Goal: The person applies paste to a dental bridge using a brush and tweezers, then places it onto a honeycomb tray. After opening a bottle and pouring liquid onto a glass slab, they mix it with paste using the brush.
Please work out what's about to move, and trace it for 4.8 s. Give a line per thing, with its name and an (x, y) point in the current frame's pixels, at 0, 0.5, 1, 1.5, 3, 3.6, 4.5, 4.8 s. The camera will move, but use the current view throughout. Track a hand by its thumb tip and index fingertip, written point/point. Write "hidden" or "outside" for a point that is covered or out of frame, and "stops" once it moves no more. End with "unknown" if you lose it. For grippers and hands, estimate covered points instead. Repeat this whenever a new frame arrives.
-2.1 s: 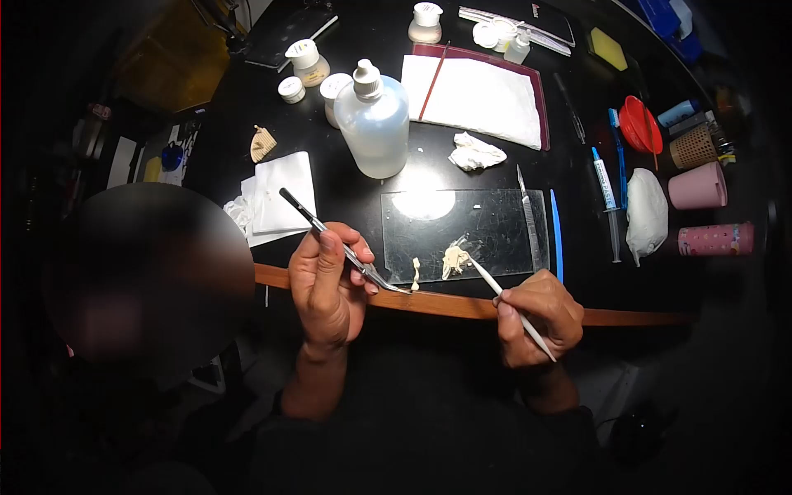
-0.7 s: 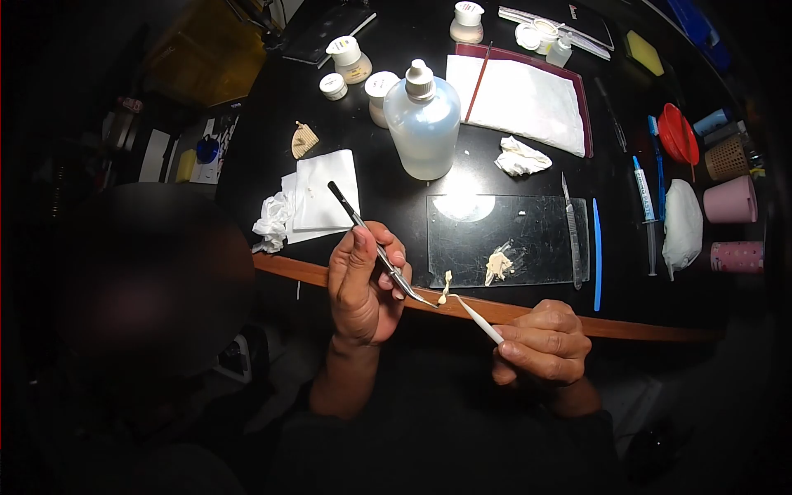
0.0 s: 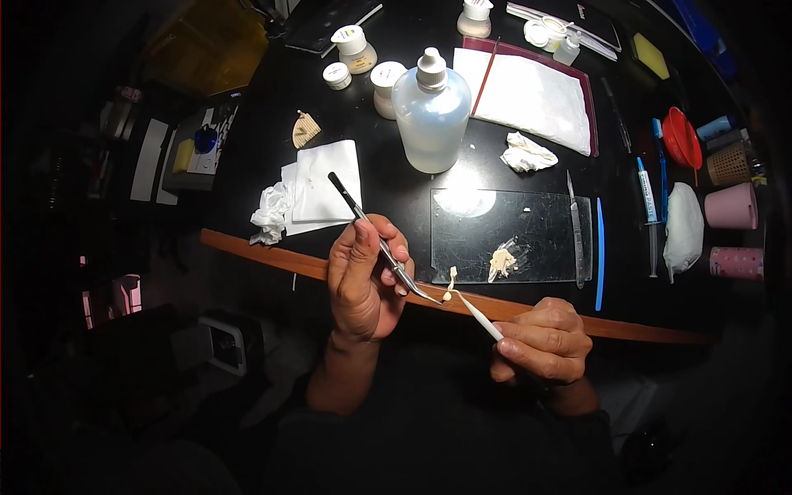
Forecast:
curved metal tweezers: (382, 246) (382, 247) (381, 252) (394, 324) (385, 267) (387, 276) (361, 249) (359, 251)
small dental bridge: (450, 283) (450, 283) (463, 278) hidden (464, 289) (465, 293) (418, 255) (414, 250)
white-handled brush: (493, 332) (495, 332) (574, 303) (574, 296) (547, 311) (548, 314) (556, 311) (553, 317)
left hand: (350, 223)/(385, 233) (349, 223)/(384, 231) (354, 245)/(388, 237) (442, 306)/(446, 284) (371, 276)/(364, 256) (371, 287)/(360, 270) (330, 261)/(336, 239) (331, 262)/(338, 242)
right hand: (482, 367)/(496, 348) (481, 367)/(496, 349) (564, 305)/(578, 301) (565, 296)/(567, 286) (547, 304)/(544, 296) (548, 306)/(547, 301) (552, 310)/(554, 302) (547, 313)/(552, 306)

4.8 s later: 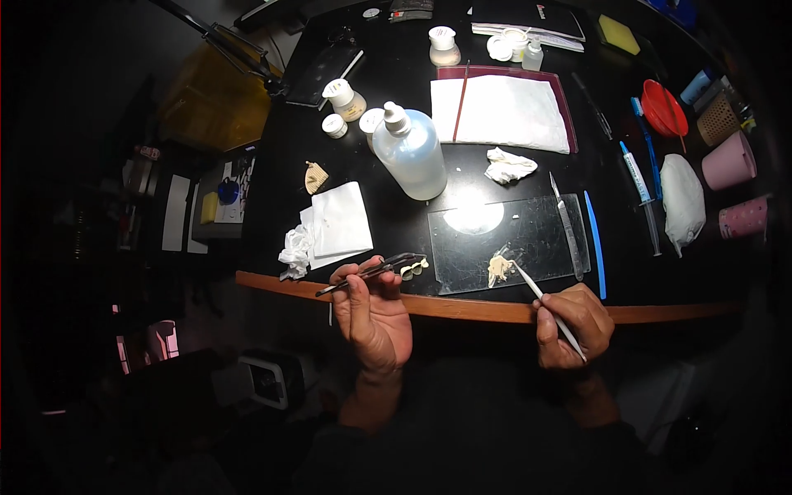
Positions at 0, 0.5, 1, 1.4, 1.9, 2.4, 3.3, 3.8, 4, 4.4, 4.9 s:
curved metal tweezers: (369, 273) (383, 286) (392, 294) (393, 296) (396, 298) (398, 296) (398, 296) (399, 297) (400, 297) (401, 297) (406, 295)
small dental bridge: (415, 267) (429, 267) (446, 263) (450, 265) (458, 272) (461, 272) (462, 272) (463, 273) (464, 274) (468, 277) (476, 283)
white-handled brush: (549, 309) (551, 312) (551, 311) (550, 309) (542, 309) (546, 308) (544, 308) (543, 310) (544, 310) (546, 311) (531, 320)
left hand: (347, 285)/(350, 268) (355, 292)/(364, 273) (368, 296)/(374, 285) (371, 293)/(375, 287) (378, 292)/(383, 285) (384, 289)/(386, 285) (387, 290)/(389, 286) (389, 288)/(392, 286) (388, 288)/(391, 286) (396, 290)/(395, 285) (411, 291)/(407, 283)
right hand: (545, 306)/(545, 299) (544, 308)/(545, 300) (546, 307)/(546, 301) (542, 306)/(543, 299) (538, 304)/(535, 298) (542, 304)/(539, 295) (546, 306)/(538, 298) (538, 306)/(534, 298) (545, 306)/(537, 300) (542, 309)/(541, 301) (525, 326)/(528, 321)

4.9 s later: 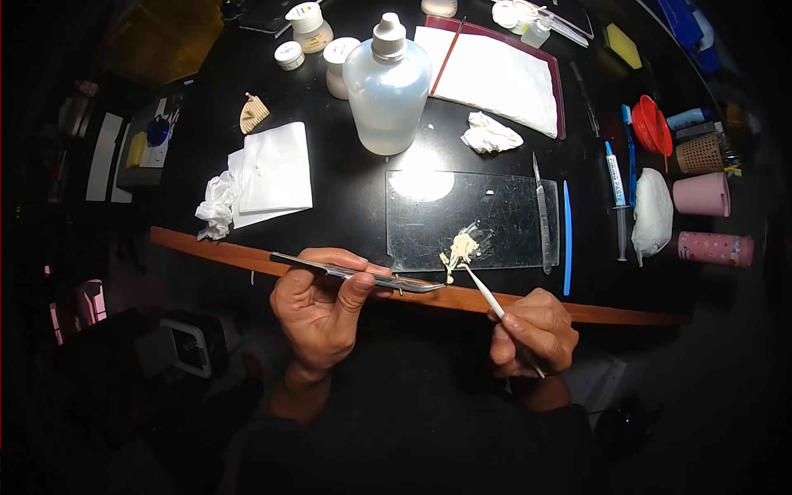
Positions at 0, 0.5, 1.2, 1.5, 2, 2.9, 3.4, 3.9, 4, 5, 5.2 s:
curved metal tweezers: (356, 275) (355, 275) (377, 319) (369, 310) (364, 307) (334, 275) (339, 263) (353, 263) (357, 267) stops
small dental bridge: (447, 269) (445, 269) (455, 273) (450, 270) (443, 272) (432, 266) stops
white-handled brush: (504, 317) (503, 315) (524, 317) (508, 320) (498, 319) (514, 305) (510, 303) (498, 316) (495, 318) (491, 313) (490, 312)
left hand: (365, 271)/(357, 258) (369, 278)/(360, 260) (417, 345)/(393, 302) (411, 334)/(387, 289) (411, 331)/(387, 284) (357, 303)/(351, 258) (359, 289)/(358, 244) (379, 295)/(375, 251) (392, 299)/(379, 249) (395, 304)/(378, 256) (395, 303)/(379, 255)
right hand: (493, 321)/(502, 319) (505, 317)/(505, 313) (516, 327)/(528, 321) (489, 335)/(507, 329) (473, 334)/(492, 328) (512, 304)/(511, 296) (507, 296)/(505, 291) (488, 323)/(498, 322) (481, 326)/(492, 324) (478, 323)/(488, 316) (475, 333)/(491, 315)

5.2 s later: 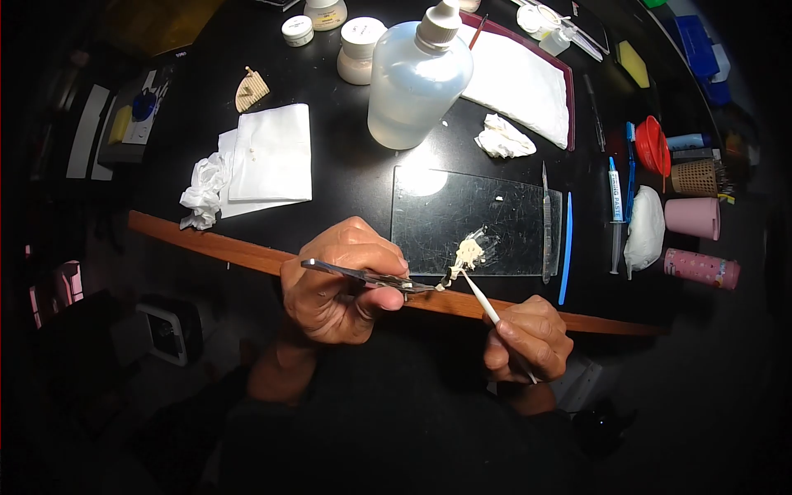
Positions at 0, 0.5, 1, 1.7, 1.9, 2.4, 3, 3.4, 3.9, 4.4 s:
curved metal tweezers: (368, 277) (366, 277) (360, 271) (366, 272) (366, 274) (366, 275) (365, 275) (364, 273) (338, 212) (338, 217)
small dental bridge: (448, 278) (446, 279) (448, 278) (444, 278) (442, 277) (441, 278) (441, 277) (441, 277) (431, 260) (426, 257)
white-handled brush: (497, 323) (505, 320) (516, 310) (504, 321) (501, 321) (502, 321) (503, 321) (504, 319) (518, 313) (530, 310)
left hand: (410, 316)/(393, 263) (409, 314)/(392, 267) (394, 305)/(383, 256) (406, 308)/(392, 262) (408, 309)/(391, 264) (409, 308)/(390, 265) (408, 311)/(389, 262) (404, 303)/(386, 256) (330, 197)/(352, 193) (317, 191)/(343, 189)
right hand: (481, 343)/(498, 326) (495, 336)/(507, 319) (514, 305)/(512, 297) (494, 323)/(502, 317) (491, 324)/(499, 318) (496, 322)/(500, 315) (501, 326)/(503, 317) (500, 323)/(505, 313) (511, 310)/(518, 303) (524, 305)/(530, 298)

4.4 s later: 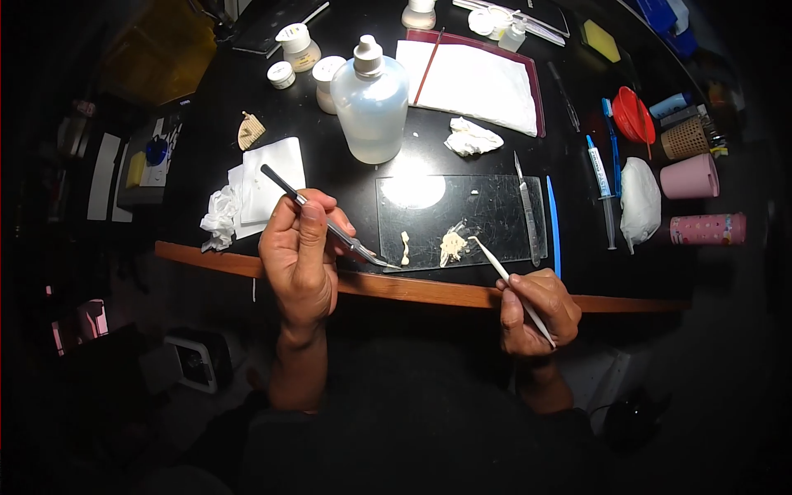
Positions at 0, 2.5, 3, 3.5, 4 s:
curved metal tweezers: (325, 223) (311, 252) (310, 253) (303, 262) (295, 250)
small dental bridge: (405, 249) (355, 278) (357, 276) (370, 260) (355, 240)
left hand: (306, 203)/(328, 200) (267, 243)/(301, 233) (267, 244)/(299, 233) (253, 255)/(289, 247) (249, 241)/(283, 255)

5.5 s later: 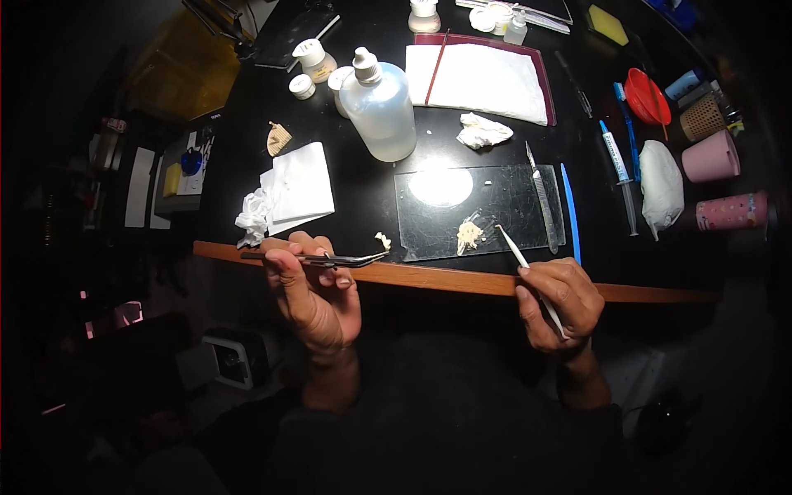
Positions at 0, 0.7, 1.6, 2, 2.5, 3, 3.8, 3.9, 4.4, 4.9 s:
curved metal tweezers: (317, 260) (377, 310) (396, 311) (442, 256) (471, 237) (437, 265) (222, 142) (228, 127) (229, 96) (301, 194)
small dental bridge: (382, 240) (391, 224) (387, 224) (457, 202) (500, 184) (361, 125) (234, 95) (244, 83) (242, 54) (334, 148)
white-handled brush: (533, 280) (543, 229) (518, 217) (524, 220) stops
beige honeycomb tray: (277, 139) (277, 139) (277, 139) (277, 139) (277, 139) (277, 139) (277, 139) (277, 139) (266, 117) (335, 227)
blue-and-white paste syringe: (619, 170) (619, 170) (619, 170) (619, 170) (619, 170) (619, 170) (620, 160) (629, 157) (644, 181) (578, 226)
left hand: (265, 259)/(291, 251) (401, 324)/(399, 314) (420, 320)/(427, 316) (447, 303)/(472, 290) (464, 296)/(485, 274) (436, 290)/(454, 287) (249, 162)/(228, 169) (260, 153)/(233, 155) (273, 122)/(236, 123) (341, 237)/(317, 224)
right hand: (524, 286)/(525, 271) (548, 263)/(533, 245) (543, 230)/(530, 209) (531, 260)/(531, 241) (455, 319)/(451, 321) (428, 329)/(425, 320) (619, 167)/(629, 171) (627, 164)/(637, 169) (642, 193)/(649, 193) (577, 245)/(588, 236)

